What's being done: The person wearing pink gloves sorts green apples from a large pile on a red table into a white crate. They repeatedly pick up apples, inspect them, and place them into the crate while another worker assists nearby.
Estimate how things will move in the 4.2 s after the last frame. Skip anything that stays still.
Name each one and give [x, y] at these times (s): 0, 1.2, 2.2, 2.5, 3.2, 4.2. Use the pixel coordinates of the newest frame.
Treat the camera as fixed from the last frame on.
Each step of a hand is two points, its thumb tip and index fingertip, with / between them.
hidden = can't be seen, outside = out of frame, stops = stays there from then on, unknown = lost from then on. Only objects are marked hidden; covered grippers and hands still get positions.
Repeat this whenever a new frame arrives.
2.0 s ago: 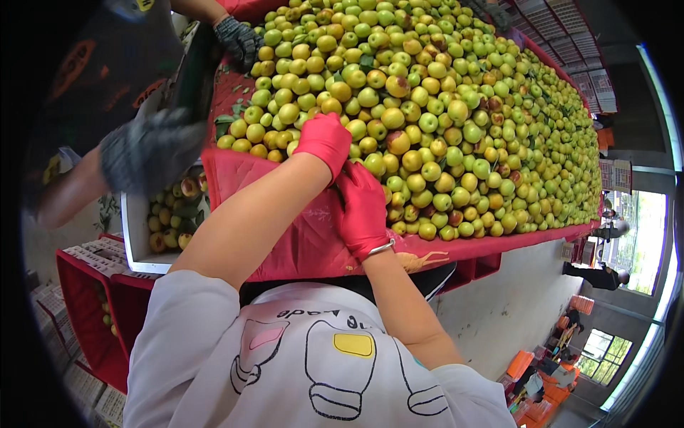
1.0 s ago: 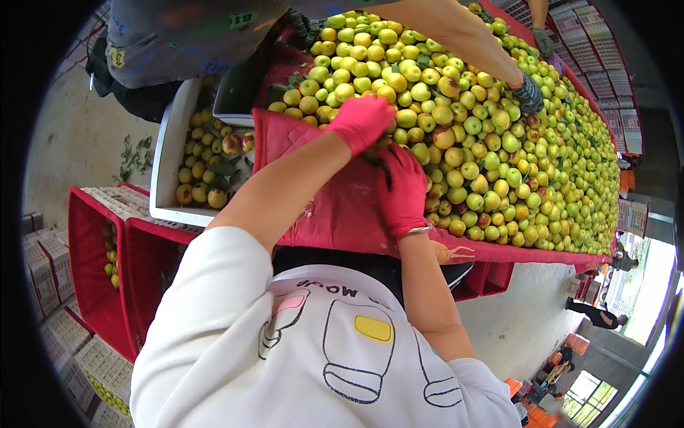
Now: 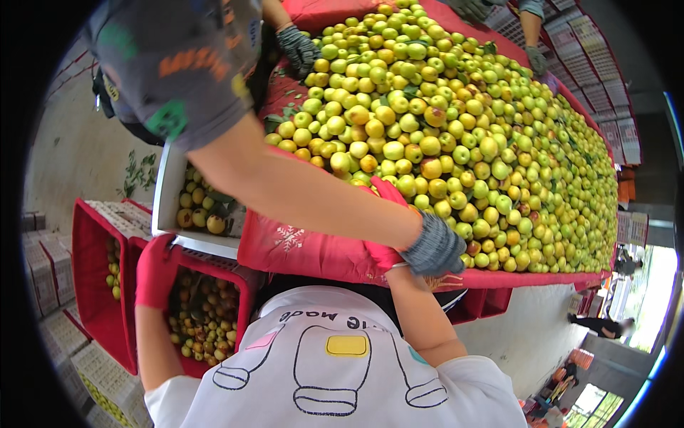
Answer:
left hand: [176, 250]/[174, 236] [347, 116]/[355, 104] [510, 152]/[505, 142] [504, 153]/[501, 143] [491, 168]/[493, 171] [185, 279]/[183, 286]
right hand: [354, 217]/[364, 188] [334, 169]/[342, 153] [353, 167]/[356, 151] [337, 159]/[341, 151] [346, 162]/[348, 148] [356, 176]/[359, 156]

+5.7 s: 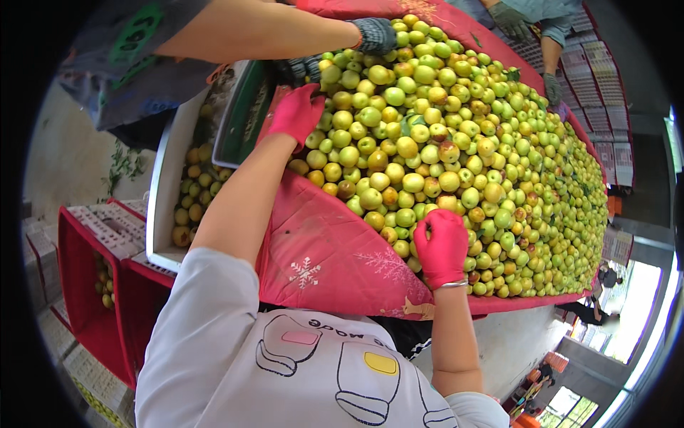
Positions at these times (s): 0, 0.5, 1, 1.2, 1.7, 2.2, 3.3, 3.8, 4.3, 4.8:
yellow-green apple: hidden hidden [409, 156] [424, 190] [179, 305] hidden hidden hidden hidden hidden
left hand: [321, 97]/[318, 85] [346, 91]/[329, 77] [422, 159]/[407, 145] [432, 199]/[427, 179] [192, 310]/[186, 301] [300, 177]/[299, 155] [301, 126]/[287, 104] [309, 116]/[290, 95] [264, 119]/[260, 107] [283, 134]/[285, 122]
right hand: [422, 224]/[427, 229] [417, 240]/[429, 226] [369, 209]/[389, 178] [379, 214]/[394, 192] [337, 165]/[339, 136] [355, 178]/[357, 171] [361, 168]/[365, 160] [334, 179]/[336, 170] [373, 194]/[375, 182] [387, 214]/[391, 201]

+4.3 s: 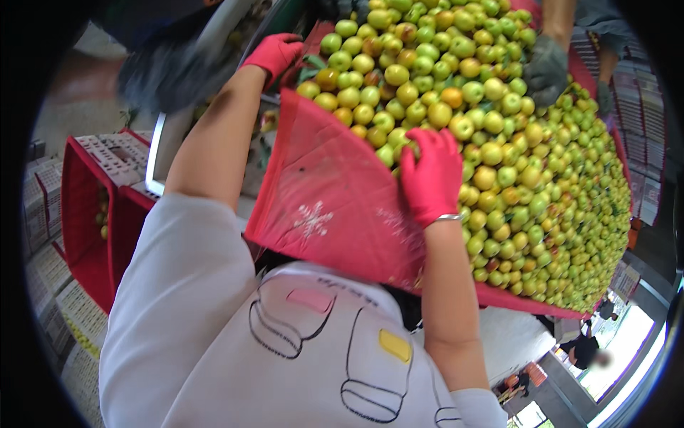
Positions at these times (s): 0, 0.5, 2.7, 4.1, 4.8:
left hand: [300, 53]/[298, 41] [319, 72]/[322, 60] [353, 53]/[339, 44] [387, 120]/[397, 69] [325, 70]/[336, 63]
right hand: [407, 149]/[412, 135] [418, 173]/[426, 160] [386, 138]/[403, 116] [391, 125]/[412, 90] [386, 148]/[393, 132]

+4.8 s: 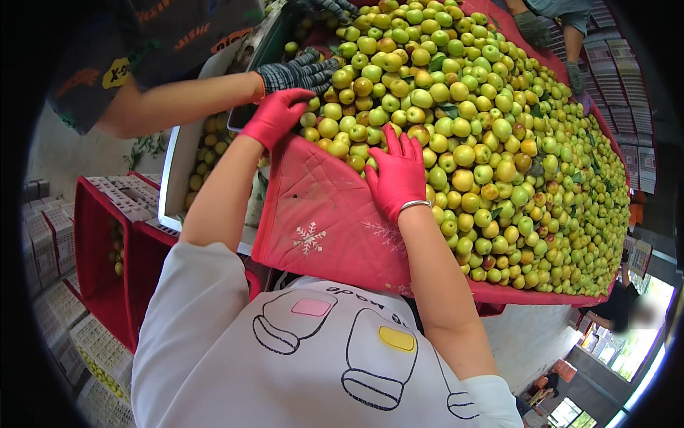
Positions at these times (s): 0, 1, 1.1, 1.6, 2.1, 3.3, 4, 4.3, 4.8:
left hand: [307, 105]/[315, 97] [400, 167]/[413, 135] [384, 171]/[395, 144] [315, 109]/[324, 97] [329, 113]/[331, 102] [323, 102]/[327, 95] [325, 104]/[325, 96] [344, 121]/[351, 100] [356, 114]/[359, 95]
right hand: [369, 168]/[374, 153] [398, 151]/[421, 123] [372, 138]/[391, 108] [378, 149]/[389, 147] [402, 171]/[416, 161] [362, 165]/[369, 142] [363, 161]/[374, 150] [364, 162]/[373, 150] [365, 170]/[375, 156]

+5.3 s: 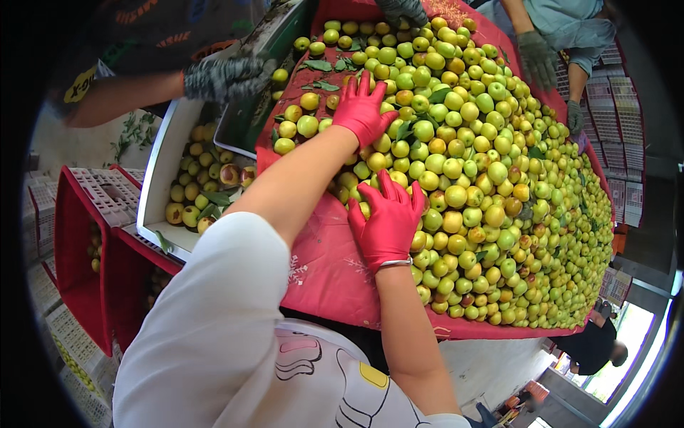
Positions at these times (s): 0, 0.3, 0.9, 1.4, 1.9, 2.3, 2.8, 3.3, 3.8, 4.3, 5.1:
yellow-green apple: hidden hidden hidden hidden hidden hidden [414, 112] [317, 179] hidden hidden hidden
left hand: [392, 113]/[381, 82] [386, 166]/[381, 128] [334, 141]/[332, 107] [388, 160]/[381, 113] [373, 139]/[374, 107] [392, 97]/[393, 81] [408, 122]/[426, 102] [343, 187]/[335, 185] [177, 282]/[169, 286] [316, 206]/[318, 197] [396, 153]/[400, 147]
right hand: [355, 202]/[364, 189] [364, 175]/[379, 150] [363, 194]/[385, 171] [367, 205]/[389, 185] [366, 216]/[387, 191] [368, 218]/[389, 193] [365, 220]/[385, 196] [367, 217]/[386, 192] [375, 220]/[391, 198] stops

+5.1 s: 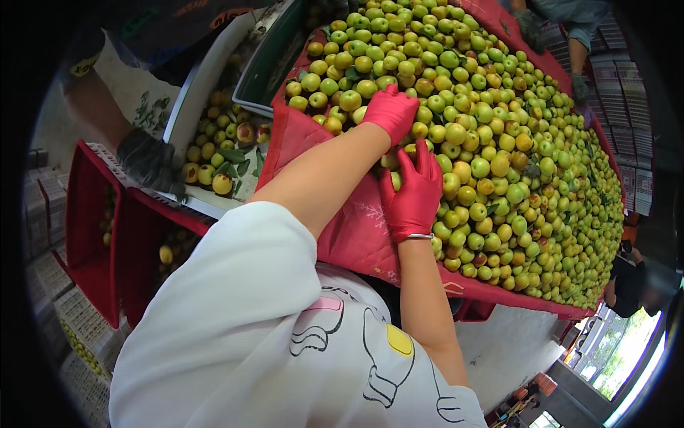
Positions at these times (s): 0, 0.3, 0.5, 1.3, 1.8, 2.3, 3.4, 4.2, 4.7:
small yellowish apple: hidden [356, 103] [296, 95] [332, 92] [159, 261] hidden hidden hidden hidden
left hand: [403, 112]/[406, 108] [363, 106]/[364, 91] [311, 99]/[310, 93] [347, 111]/[349, 84] [161, 269]/[160, 253] [341, 105]/[341, 89] [345, 124]/[356, 122] [326, 82]/[332, 73] [172, 153]/[178, 141]
right hand: [387, 173]/[400, 150] [385, 171]/[397, 152] [385, 171]/[398, 153] [386, 169]/[397, 152] [387, 172]/[396, 156] [391, 171]/[399, 158] [360, 117]/[366, 105] [429, 169]/[432, 171] [398, 151]/[402, 147]

